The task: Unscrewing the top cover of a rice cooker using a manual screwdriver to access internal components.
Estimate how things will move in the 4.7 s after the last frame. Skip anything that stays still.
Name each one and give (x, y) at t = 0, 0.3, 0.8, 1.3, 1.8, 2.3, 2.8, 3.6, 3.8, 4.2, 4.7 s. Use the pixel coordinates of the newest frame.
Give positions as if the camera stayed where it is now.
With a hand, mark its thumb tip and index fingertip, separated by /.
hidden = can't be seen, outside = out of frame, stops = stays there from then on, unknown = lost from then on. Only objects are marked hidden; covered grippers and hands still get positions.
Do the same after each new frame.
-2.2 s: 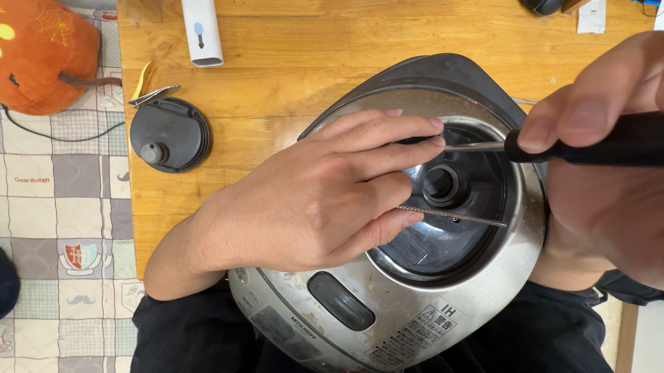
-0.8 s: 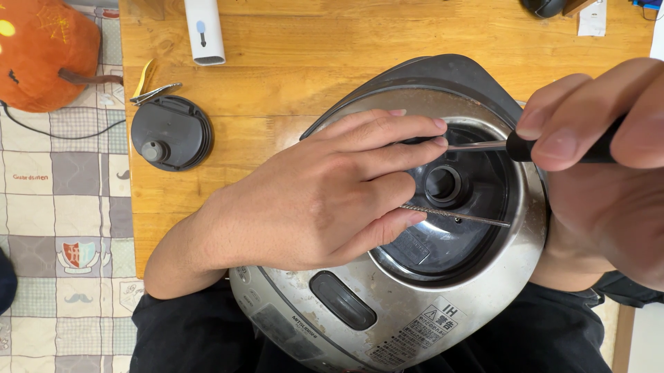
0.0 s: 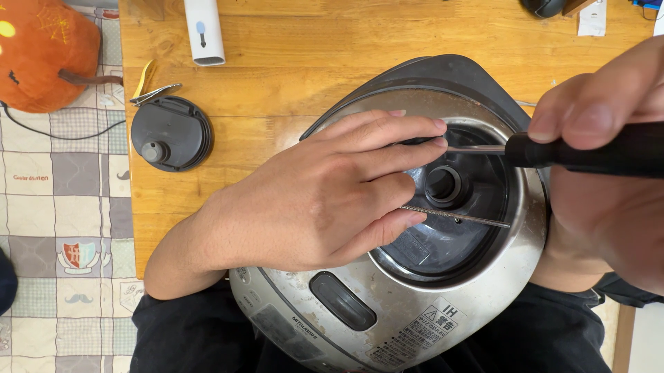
black-handled screwdriver: (576, 152) (581, 147) (589, 134) (583, 124) (575, 121) (568, 115) (568, 109) (577, 112) (572, 108) (580, 111) (572, 116)
thin metal pick tool: (433, 212) (433, 212) (446, 191) (458, 203) (468, 214) (481, 208) (484, 198) (489, 179) (489, 177) (483, 169) (476, 163)
left hand: (421, 222)/(390, 205) (420, 222)/(387, 206) (424, 212)/(407, 188) (438, 159)/(487, 172) (427, 161)/(441, 186) (421, 150)/(450, 183) (462, 176)/(470, 199) (479, 173)/(502, 193) (475, 169)/(507, 185) (468, 162)/(500, 182) (456, 151)/(501, 177)
right hand: (660, 191)/outside (657, 195)/outside (654, 180)/outside (651, 186)/outside (647, 187)/(661, 186) (644, 183)/(657, 184) (641, 178)/(654, 179) (648, 168)/(660, 171) (643, 169)/(654, 174) (649, 178)/(663, 183) (648, 178)/(661, 185)

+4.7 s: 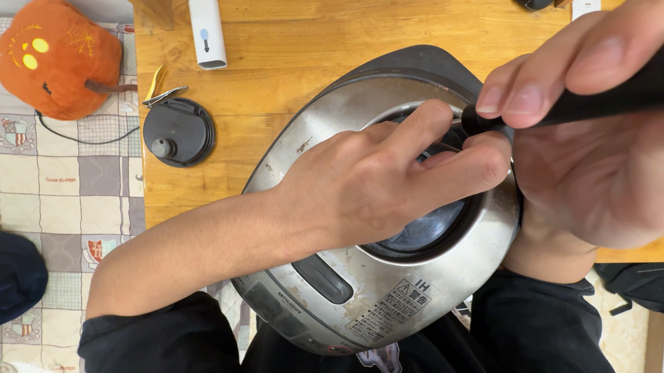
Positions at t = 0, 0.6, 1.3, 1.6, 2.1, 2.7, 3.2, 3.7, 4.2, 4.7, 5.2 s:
black-handled screwdriver: (562, 106) (558, 96) (559, 99) (556, 90) (557, 89) (561, 98) (563, 102) (563, 102) (567, 104) (567, 102) (562, 102)
left hand: (428, 136)/(469, 159) (424, 137)/(462, 158) (407, 143)/(469, 147) (399, 145)/(467, 148) (399, 147)/(468, 146) (405, 148)/(468, 146) (404, 152)/(468, 148) (407, 156)/(469, 144) (403, 155)/(467, 145) (403, 150)/(461, 139) (394, 140)/(454, 131)
right hand: (640, 165)/(653, 171) (640, 161)/(651, 168) (642, 170)/(652, 180) (641, 161)/(650, 170) (643, 159)/(651, 170) (642, 164)/(649, 176) (644, 161)/(650, 175) (647, 164)/(652, 178) (652, 163)/(656, 179) stops

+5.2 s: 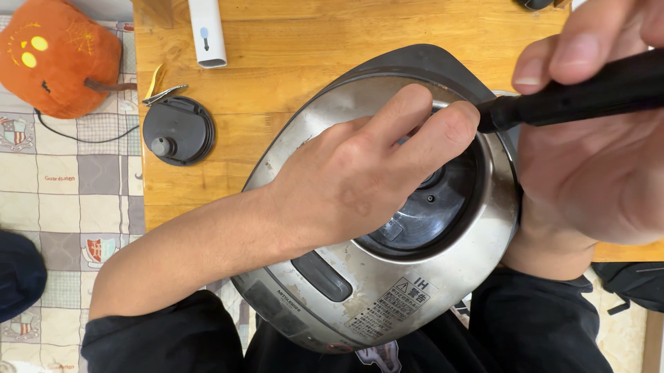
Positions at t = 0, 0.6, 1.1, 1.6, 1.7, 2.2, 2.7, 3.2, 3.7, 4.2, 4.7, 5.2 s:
black-handled screwdriver: (562, 100) (572, 108) (567, 106) (565, 198) (501, 156) (468, 147) (462, 142) (453, 146) (530, 181) (592, 210) (545, 183) (576, 176)
thin metal pick tool: hidden hidden hidden hidden hidden hidden (463, 116) (441, 123) (418, 108) (413, 153) (264, 94) (228, 79)
left hand: (396, 136)/(456, 127) (394, 136)/(455, 129) (398, 134)/(456, 127) (409, 135)/(447, 129) (416, 135)/(443, 130) (413, 133)/(448, 128) (421, 118)/(446, 113) (442, 122)/(440, 103) (432, 118)/(442, 101) (435, 146)/(477, 130) (223, 51)/(234, 43) (237, 87)/(242, 76)
right hand: (656, 159)/(658, 175) (658, 155)/(659, 173) (661, 164)/(657, 183) (490, 163)/(517, 164) (451, 137)/(475, 153) (463, 128)/(474, 145) (442, 132)/(461, 140) (425, 130)/(460, 126) (426, 137)/(502, 179) (478, 166)/(533, 208) (460, 128)/(507, 172) (488, 128)/(555, 184)

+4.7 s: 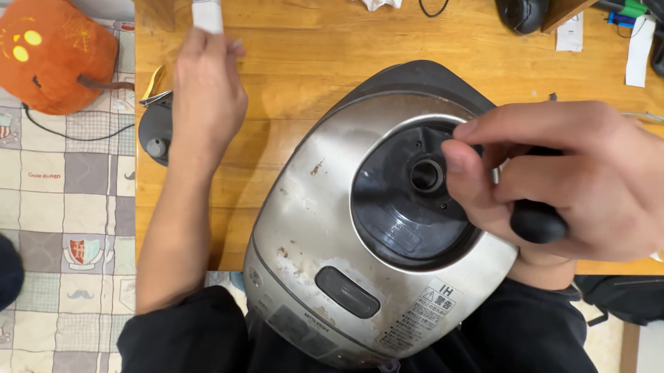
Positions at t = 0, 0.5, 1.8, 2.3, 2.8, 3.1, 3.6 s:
black-handled screwdriver: (536, 203) (564, 196) (560, 208) (610, 225) (554, 208) (518, 209) (510, 221)
thin metal pick tool: (265, 102) (226, 84) hidden hidden (362, 206) (372, 213) (376, 214)
left hand: (224, 57)/(235, 51) (235, 92)/(240, 82) unknown
right hand: (458, 147)/(501, 190) (483, 146)/(544, 202) (482, 168)/(548, 215) (517, 196)/(552, 202) (549, 226)/(584, 234) (624, 251)/(612, 253) (535, 253)/(598, 283)

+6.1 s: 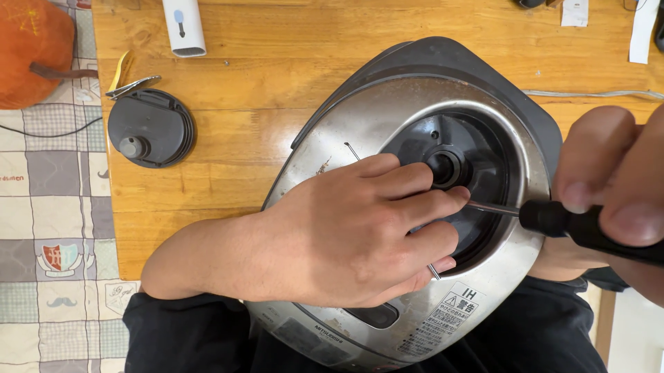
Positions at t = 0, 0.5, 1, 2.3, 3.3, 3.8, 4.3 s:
right hand: (642, 236)/(663, 247) (609, 212)/(649, 220) (582, 187)/(646, 226) outside (612, 257)/(650, 248) (589, 200)/(656, 227) (587, 229)/(647, 208)

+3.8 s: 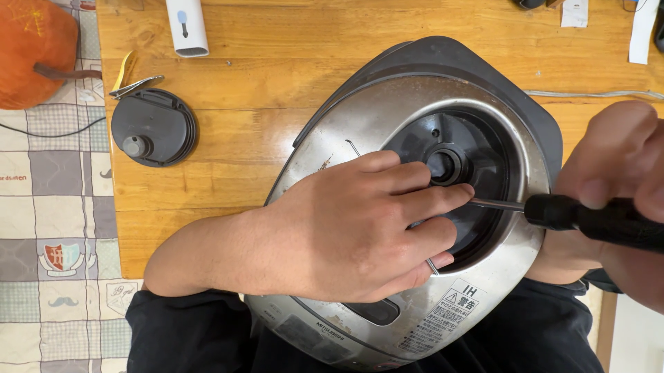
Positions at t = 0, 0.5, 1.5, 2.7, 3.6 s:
right hand: (585, 200)/(652, 227) (584, 229)/(642, 207) (530, 193)/(533, 164) (598, 198)/(648, 241) (581, 188)/(634, 238)

